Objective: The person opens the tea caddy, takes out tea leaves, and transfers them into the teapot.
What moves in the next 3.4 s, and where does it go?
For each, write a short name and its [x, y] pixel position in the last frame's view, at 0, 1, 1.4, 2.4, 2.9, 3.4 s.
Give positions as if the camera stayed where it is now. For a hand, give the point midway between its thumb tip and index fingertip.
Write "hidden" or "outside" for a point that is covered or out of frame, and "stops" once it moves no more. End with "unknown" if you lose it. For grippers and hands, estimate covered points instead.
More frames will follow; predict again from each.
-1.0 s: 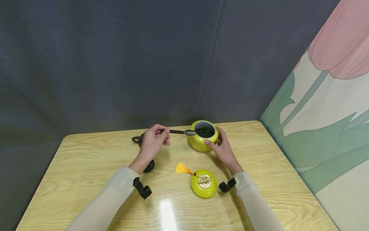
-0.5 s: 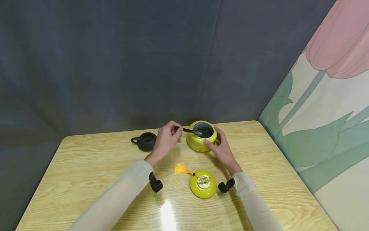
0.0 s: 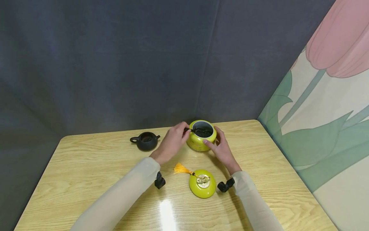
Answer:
left hand: [195, 130] [201, 132] [197, 128] [191, 127] stops

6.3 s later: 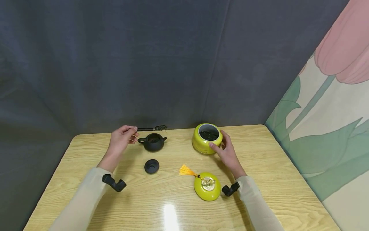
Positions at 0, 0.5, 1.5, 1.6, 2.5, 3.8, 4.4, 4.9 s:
dark tea scoop: [146, 129] [137, 135] [140, 138] [141, 138] [145, 138] [125, 134] [107, 149] [107, 152]
scoopful of dark tea leaves: [162, 128] [152, 132] [152, 138] [153, 138] [154, 138] hidden hidden hidden
left hand: [141, 129] [132, 134] [136, 137] [138, 137] [149, 141] [119, 137] [102, 152] [103, 157]

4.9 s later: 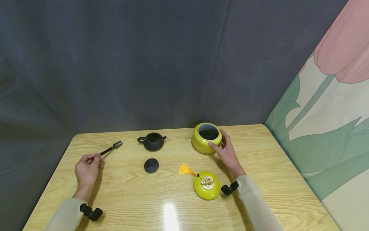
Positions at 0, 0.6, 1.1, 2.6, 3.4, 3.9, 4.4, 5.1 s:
dark tea scoop: [107, 151] [111, 156] [115, 157] [118, 155] stops
small black teapot lid: [151, 165] [151, 165] [151, 165] [151, 165] [151, 165] [151, 165] [152, 164] [146, 143]
left hand: [103, 156] [111, 165] [116, 167] [121, 163] [143, 164] [156, 162] [157, 162] [151, 140]

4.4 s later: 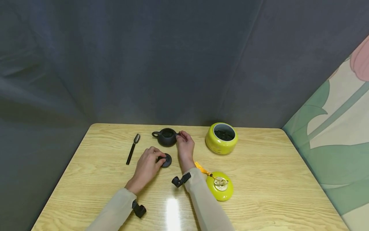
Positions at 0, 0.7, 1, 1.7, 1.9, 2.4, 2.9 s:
small black teapot lid: [165, 160] [161, 139] [166, 135] stops
left hand: [170, 159] [165, 136] [169, 132] [172, 131] [173, 130] [172, 131] [169, 134]
right hand: [183, 133] [182, 133] [182, 134] [181, 134] [181, 134] [182, 135] [182, 146]

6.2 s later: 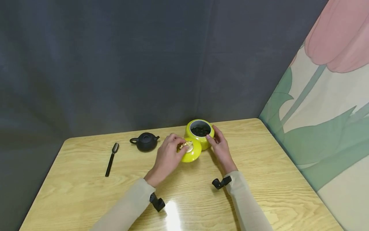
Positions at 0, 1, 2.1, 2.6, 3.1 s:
yellow caddy lid with tassel: [189, 150] [200, 128] stops
left hand: [192, 145] [205, 122] [206, 123] [203, 131] [177, 149]
right hand: [214, 130] [215, 131] [215, 132] [215, 132] [221, 139]

